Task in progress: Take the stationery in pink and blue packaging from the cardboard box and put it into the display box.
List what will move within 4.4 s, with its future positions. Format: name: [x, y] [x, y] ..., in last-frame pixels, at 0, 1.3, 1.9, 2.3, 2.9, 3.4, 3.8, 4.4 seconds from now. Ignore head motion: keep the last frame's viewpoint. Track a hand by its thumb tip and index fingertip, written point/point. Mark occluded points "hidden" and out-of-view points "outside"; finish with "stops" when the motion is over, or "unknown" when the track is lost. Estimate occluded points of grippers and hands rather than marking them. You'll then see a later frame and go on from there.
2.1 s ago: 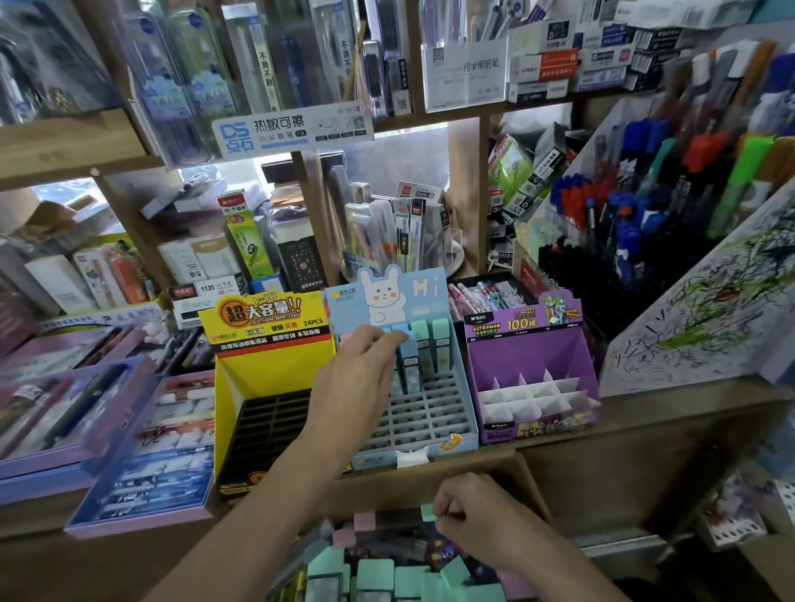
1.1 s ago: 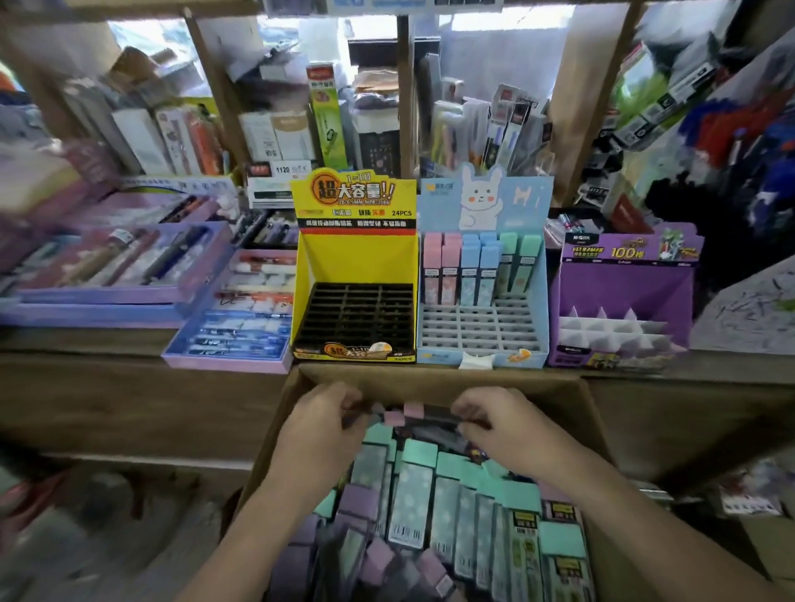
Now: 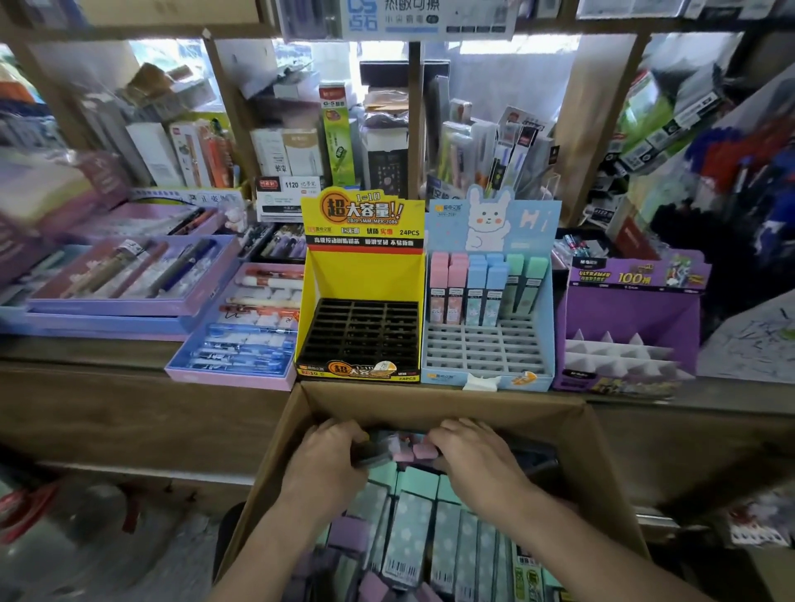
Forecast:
pink lead refill case: [425, 451] [460, 445] [477, 325] [460, 292] [438, 300] stops
pink lead refill case: [401, 452] [419, 433] [411, 420] [397, 416] [399, 415] [403, 415] [406, 415] [468, 310]
pink lead refill case: hidden [390, 405] [384, 397] [372, 395] [373, 395] [373, 397] [373, 397] [375, 388]
green lead refill case: hidden [378, 403] [371, 399] [359, 396] [360, 396] [359, 398] [359, 398] [355, 390]
left hand: [364, 461]/[370, 435] [421, 416]/[423, 398] [420, 430]/[410, 408] [413, 414]/[403, 392] [392, 400]/[387, 396] [408, 400]/[397, 379] [410, 405]/[403, 382] [382, 385]/[395, 399]
right hand: [435, 449]/[423, 441] [449, 422]/[440, 412] [481, 315]/[475, 307] [467, 287]/[465, 273] [447, 293]/[437, 285] [445, 301]/[445, 287] [403, 371]/[403, 369] [479, 292]/[480, 286]

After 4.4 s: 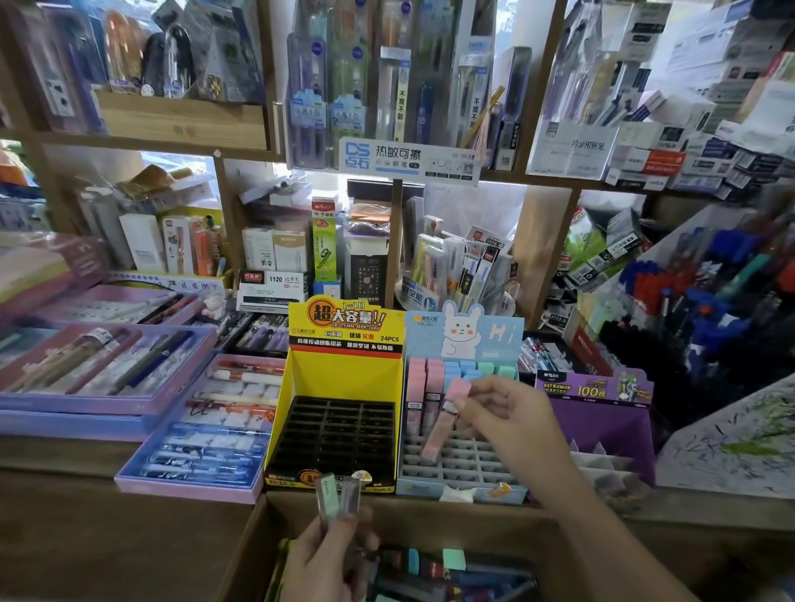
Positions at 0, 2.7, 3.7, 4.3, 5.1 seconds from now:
pink lead refill case: [445, 420] [437, 403] stops
pink lead refill case: [350, 503] [402, 541] [504, 400] [474, 405] [417, 417]
green lead refill case: [329, 505] [327, 512] [336, 532] [337, 529] [345, 525]
left hand: [358, 500]/[370, 516] [410, 540]/[390, 521] [359, 505]/[378, 522] [363, 511]/[375, 518] [360, 501]/[374, 518]
right hand: [456, 403]/[457, 396] [397, 529]/[393, 526] [502, 377]/[501, 380] [478, 378]/[474, 373] [422, 398]/[419, 390]

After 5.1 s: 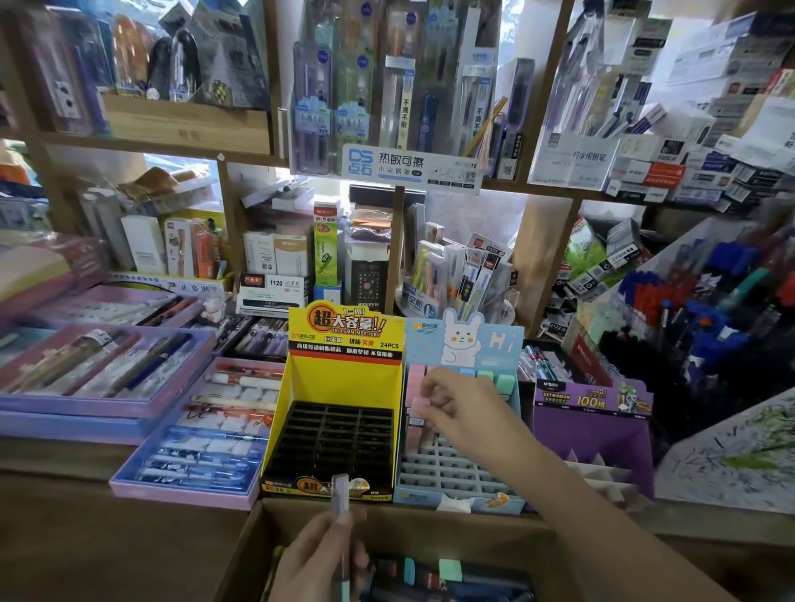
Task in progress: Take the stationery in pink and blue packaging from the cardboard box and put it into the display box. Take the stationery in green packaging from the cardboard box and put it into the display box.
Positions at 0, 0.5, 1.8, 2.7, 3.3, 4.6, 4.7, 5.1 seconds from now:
green lead refill case: [342, 534] [363, 525] [428, 508] [494, 400] [492, 405] [484, 407] stops
left hand: [357, 509]/[371, 527] [376, 525]/[390, 527] [424, 493]/[429, 477] [503, 388]/[503, 374] [498, 382]/[496, 372] [370, 590]/[376, 570] outside outside
right hand: [421, 406]/[418, 397] [411, 435]/[410, 440] [449, 586]/[449, 570] [485, 581]/[479, 567] [481, 584]/[478, 572] outside/[454, 596] outside/[448, 601] outside

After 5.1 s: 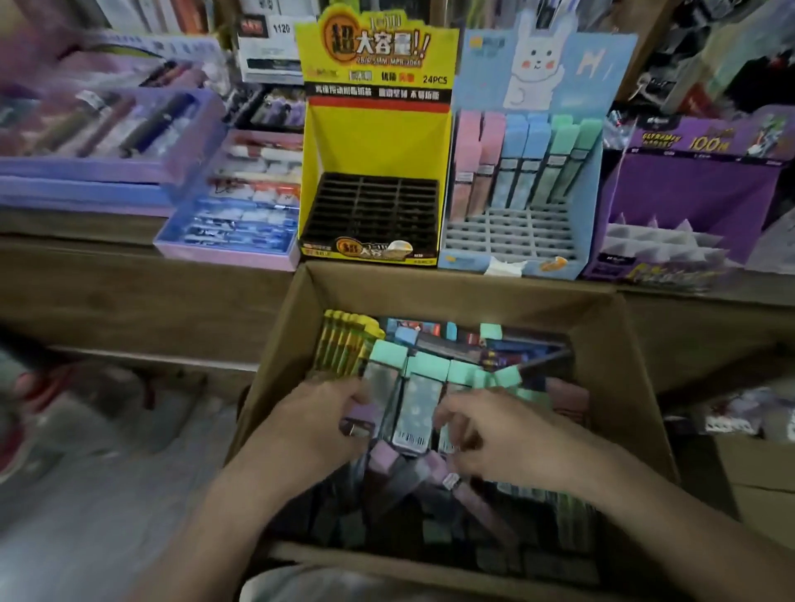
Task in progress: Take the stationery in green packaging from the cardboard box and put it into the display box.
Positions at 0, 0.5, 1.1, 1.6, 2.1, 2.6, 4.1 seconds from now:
pink lead refill case: [472, 499] [472, 499] [459, 493] [448, 488] [463, 507] [476, 480] [480, 352]
pink lead refill case: hidden hidden hidden hidden hidden [423, 453] [419, 333]
clear lead refill case with green cap: hidden [356, 484] [358, 484] [373, 458] [390, 460] [388, 455] [383, 324]
left hand: [363, 438]/[371, 403] [358, 451]/[373, 404] [374, 454]/[349, 428] [385, 474]/[362, 445] [396, 481]/[366, 464] [399, 465]/[397, 425] [434, 313]/[436, 311]
right hand: [444, 459]/[433, 426] [436, 495]/[427, 450] [419, 493]/[434, 470] [416, 496]/[447, 490] [411, 489]/[435, 491] [424, 461]/[430, 463] [488, 320]/[467, 310]

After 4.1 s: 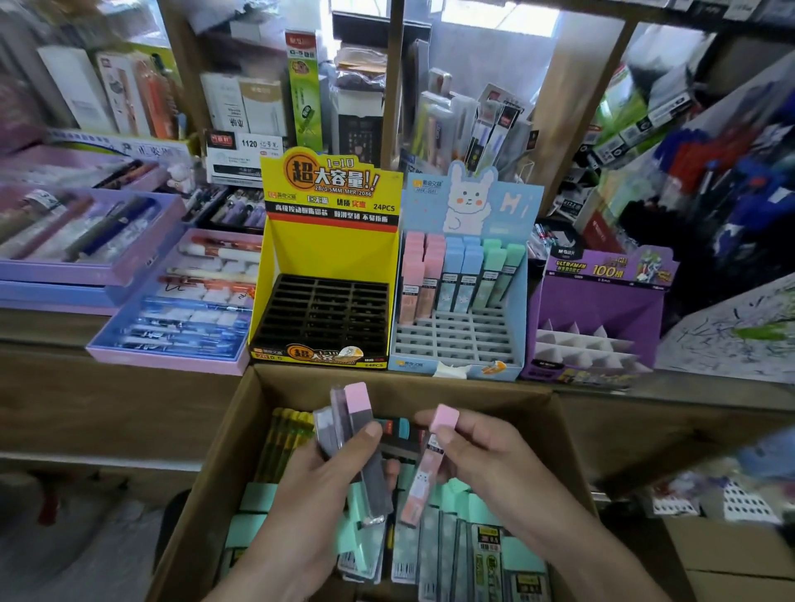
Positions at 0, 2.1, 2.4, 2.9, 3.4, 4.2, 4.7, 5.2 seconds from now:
pink lead refill case: [429, 464] [428, 293] [428, 293] [428, 293] [428, 293] [428, 293] hidden hidden
pink lead refill case: [368, 449] [364, 435] [368, 446] [382, 435] [388, 436] [440, 299] [424, 301] [407, 305]
pink lead refill case: hidden [344, 419] [347, 424] [355, 419] [352, 433] [351, 439] [353, 437] [362, 450]
green lead refill case: [348, 459] [334, 425] [338, 448] [341, 444] [338, 452] [340, 457] stops
clear lead refill case with green cap: [330, 444] [316, 436] stops
left hand: [382, 429]/[384, 424] [383, 449]/[379, 443] [386, 445]/[380, 427] [380, 431]/[392, 435] [394, 455]/[378, 438] [372, 439]/[359, 436] [388, 442]/[370, 442] [376, 448]/[373, 437]
right hand: [436, 428]/[415, 418] [432, 326]/[431, 332] [397, 381]/[389, 392] [391, 389]/[383, 402] [396, 382]/[379, 386] [450, 283]/[450, 276] [428, 289]/[431, 270] [413, 296]/[413, 287]

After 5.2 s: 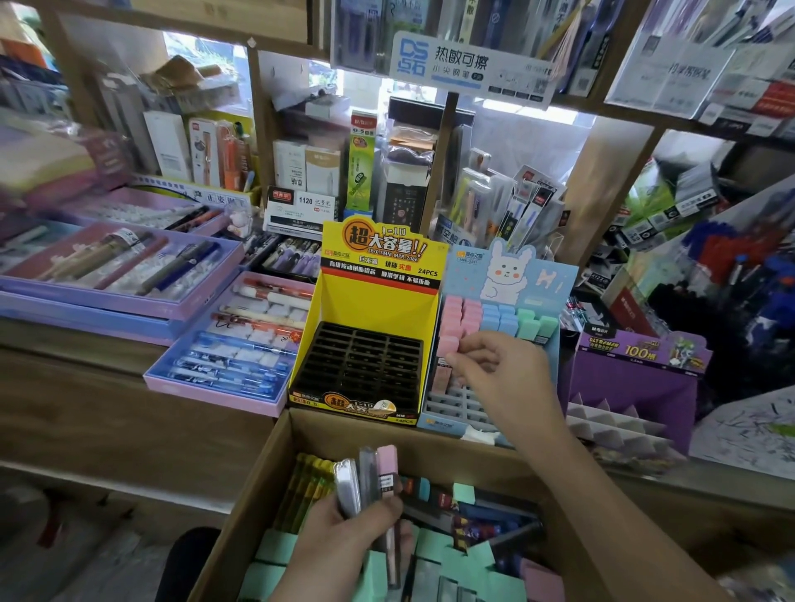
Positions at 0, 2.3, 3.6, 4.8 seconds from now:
pink lead refill case: [390, 509] [466, 368] stops
green lead refill case: [370, 515] [383, 524] [438, 468] [432, 485]
right hand: [450, 358]/[452, 351] [479, 359]/[474, 367] [477, 431]/[463, 428] [432, 496]/[433, 498]

